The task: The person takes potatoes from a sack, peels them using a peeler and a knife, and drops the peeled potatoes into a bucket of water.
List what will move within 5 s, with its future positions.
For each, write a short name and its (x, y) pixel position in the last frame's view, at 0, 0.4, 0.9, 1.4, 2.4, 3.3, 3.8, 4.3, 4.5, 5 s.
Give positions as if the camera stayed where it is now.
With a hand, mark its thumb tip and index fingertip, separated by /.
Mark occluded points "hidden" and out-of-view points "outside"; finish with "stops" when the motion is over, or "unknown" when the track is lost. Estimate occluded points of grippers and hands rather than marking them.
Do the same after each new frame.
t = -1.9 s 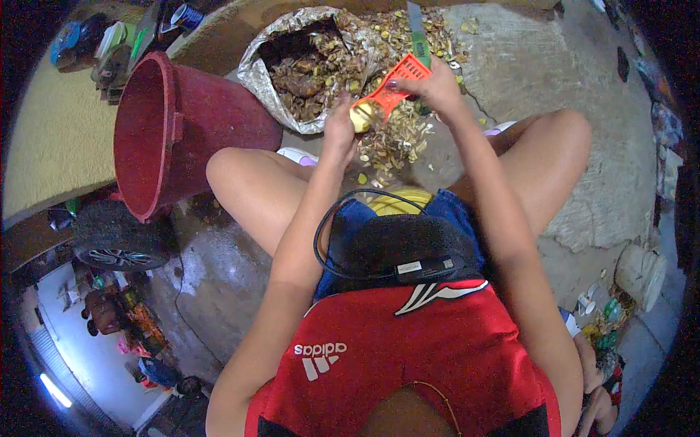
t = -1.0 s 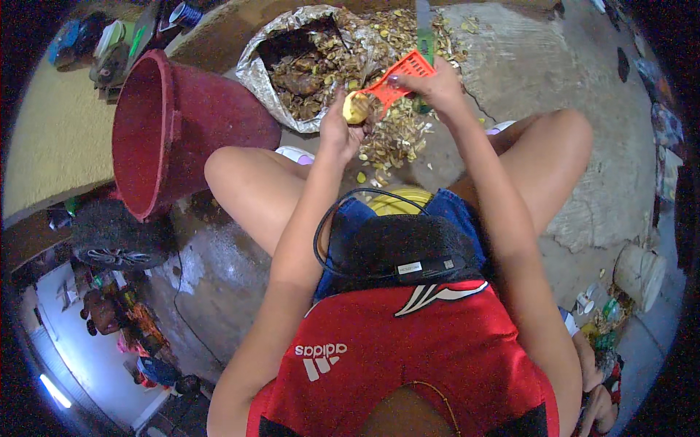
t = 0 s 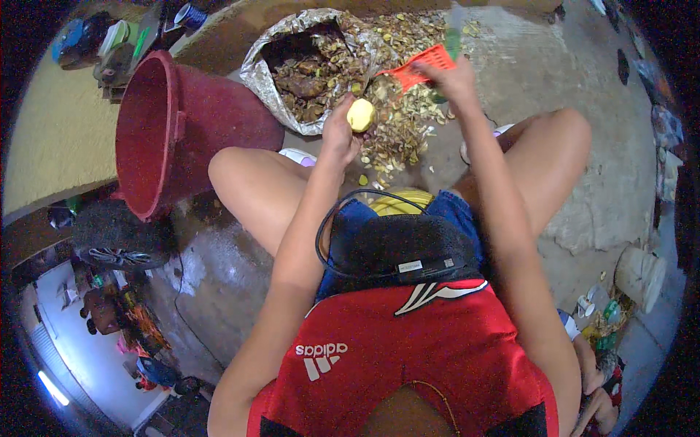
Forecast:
small peeled potato: (361, 115) (362, 113) (358, 116) (336, 114) hidden hidden hidden hidden hidden hidden
orange plastic peeler: (417, 68) (407, 79) (390, 100) (420, 81) (414, 118) (407, 124) (400, 117) (386, 77) (374, 73) (397, 92)
green-handled knife: (453, 35) (441, 39) (419, 53) (459, 43) (430, 86) (422, 81) (415, 84) (406, 58) (395, 50) (420, 67)
left hand: (348, 97)/(363, 95) (347, 95)/(362, 94) (342, 95)/(363, 100) (311, 95)/(343, 95) (211, 143)/(214, 136) (225, 165)/(227, 163) (223, 155)/(225, 155) (136, 54)/(135, 47) outside (305, 78)/(308, 73)
right hand: (414, 71)/(423, 67) (409, 80)/(420, 74) (389, 98)/(399, 93) (423, 76)/(432, 71) (415, 113)/(424, 104) (406, 120)/(415, 116) (397, 112)/(409, 109) (389, 69)/(389, 73) (378, 64)/(378, 66) (404, 84)/(406, 86)

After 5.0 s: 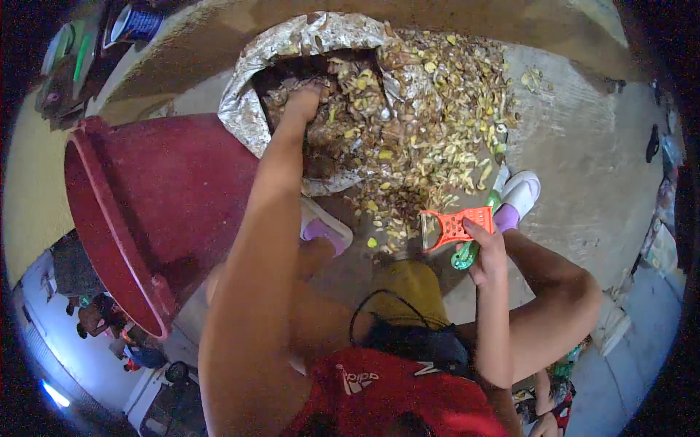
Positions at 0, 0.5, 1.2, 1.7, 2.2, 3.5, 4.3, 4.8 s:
large brown potato: hidden hidden (391, 221) (412, 299) (414, 291) (469, 222) (480, 206) (477, 192)
orange plastic peeler: (456, 226) (449, 215) (457, 233) (478, 263) (484, 250) (484, 243) (485, 218) (477, 254)
green-handled knife: (493, 200) (488, 183) (505, 185) (510, 227) (510, 212) (469, 214) (481, 193) (491, 203)
left hand: (311, 100)/(316, 91) (316, 101)/(308, 93) (388, 251)/(396, 196) (420, 320)/(424, 260) (428, 329)/(430, 259) (477, 250)/(466, 206) (483, 233)/(473, 195) (472, 231)/(466, 185)
right hand: (469, 222)/(467, 216) (458, 209)/(459, 203) (463, 235)/(469, 220) (484, 265)/(498, 242) (485, 254)/(497, 236) (487, 241)/(496, 223) (494, 223)/(497, 211) (483, 253)/(481, 233)

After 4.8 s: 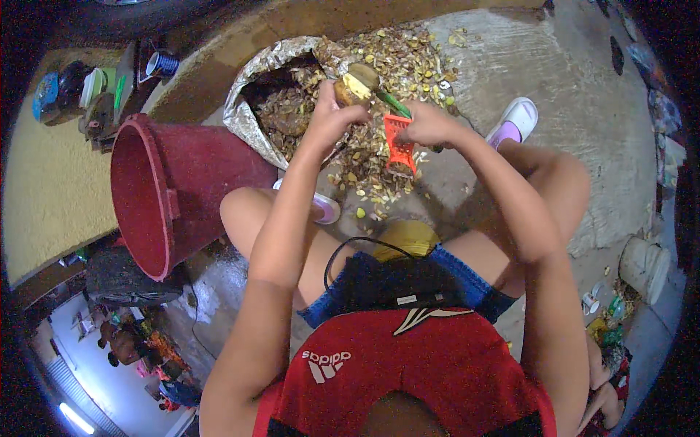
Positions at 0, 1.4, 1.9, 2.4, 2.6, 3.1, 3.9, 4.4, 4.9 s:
orange plastic peeler: (399, 144) (394, 113) (398, 130) (398, 131) (395, 122) (392, 118) (387, 109) (388, 114) (383, 112)
green-handled knife: (385, 97) (378, 96) (383, 96) (383, 97) (377, 100) (381, 96) (375, 94) (382, 93) (367, 91)
left hand: (366, 112)/(351, 86) (370, 103)/(352, 83) (370, 105)/(355, 86) (363, 106)/(363, 86) (362, 104)/(366, 87) (372, 108)/(360, 87) (368, 100)/(360, 84) (358, 100)/(355, 81) (365, 97)/(347, 77)
right hand: (401, 139)/(396, 127) (406, 119)/(402, 107) (400, 120)/(394, 105) (398, 136)/(393, 125) (400, 124)/(390, 110) (402, 122)/(394, 108) (401, 117)/(395, 105) (390, 123)/(384, 116) (394, 118)/(383, 107)

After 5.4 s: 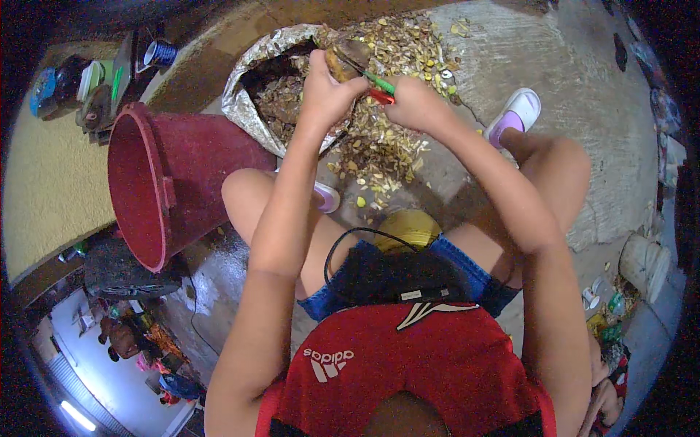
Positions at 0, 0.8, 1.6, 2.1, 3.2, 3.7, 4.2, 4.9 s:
large brown potato: (347, 61) (345, 63) (354, 65) (341, 75) (356, 72) (327, 73) (345, 72) (344, 68)
orange plastic peeler: (382, 97) (382, 115) (403, 121) (415, 152) (426, 137) (407, 110) (397, 117) (383, 105)
green-handled knife: (367, 74) (366, 78) (387, 91) (394, 109) (411, 92) (397, 86) (364, 95) (358, 83)
left hand: (364, 80)/(339, 61) (358, 81)/(332, 69) (363, 89)/(361, 71) (349, 88)/(345, 66) (363, 85)/(350, 53) (303, 57)/(333, 59) (319, 60)/(346, 59) (325, 58)/(338, 60)
right hand: (392, 106)/(388, 96) (381, 109)/(382, 101) (405, 117)/(410, 110) (418, 143)/(425, 140) (427, 130)/(431, 124) (413, 118)/(411, 110) (400, 116)/(397, 105) (394, 104)/(394, 96)

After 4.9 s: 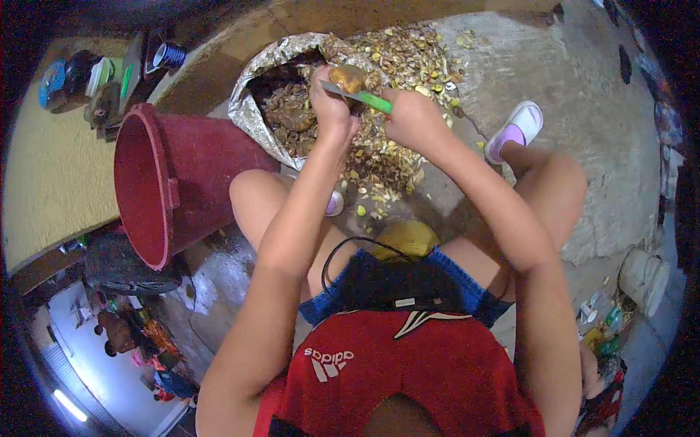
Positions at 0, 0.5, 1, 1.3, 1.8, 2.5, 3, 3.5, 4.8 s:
orange plastic peeler: (383, 118) (374, 109) (371, 104) (388, 96) (391, 102) (430, 95) (419, 95) (395, 116) hidden
green-handled knife: (360, 96) (363, 92) (362, 86) (379, 80) (375, 88) (420, 57) (407, 69) (372, 95) (367, 84)
left hand: (329, 71)/(341, 73) (317, 69)/(331, 69) (308, 63)/(320, 66) (363, 70)/(344, 66) (375, 95)/(358, 71) (366, 97)/(357, 68) (356, 86)/(364, 72) (371, 102)/(360, 76) (357, 95)/(352, 76)
right hand: (395, 118)/(394, 110) (387, 117)/(387, 109) (379, 113)/(381, 104) (400, 104)/(400, 95) (406, 109)/(404, 100) (427, 87)/(435, 84) (428, 100)/(429, 92) (408, 123)/(405, 113) (405, 100)/(402, 89)

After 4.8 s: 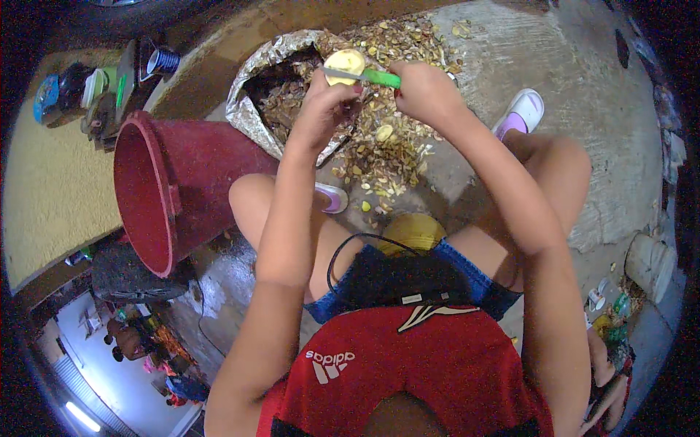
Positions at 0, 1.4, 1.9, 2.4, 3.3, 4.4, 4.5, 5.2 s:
large brown potato: (345, 68) (346, 75) (348, 78) (338, 80) (341, 88) (341, 77) (340, 76) (332, 84)
orange plastic peeler: hidden hidden hidden (422, 152) (447, 128) (399, 115) (401, 112) (415, 93)
green-handled knife: (365, 76) (368, 83) (374, 81) (392, 119) (412, 89) (366, 95) (364, 93) (397, 59)
left hand: (356, 88)/(350, 70) (359, 91)/(357, 80) (355, 100)/(358, 95) (352, 93)/(352, 84) (348, 72)/(354, 69) (312, 65)/(343, 67) (311, 66)/(342, 68) (307, 61)/(343, 71)
right hand: (404, 91)/(401, 80) (396, 98)/(395, 86) (400, 100)/(406, 94) (412, 141)/(419, 136) (439, 114)/(444, 107) (407, 115)/(407, 106) (403, 112)/(405, 104) (414, 89)/(419, 80)

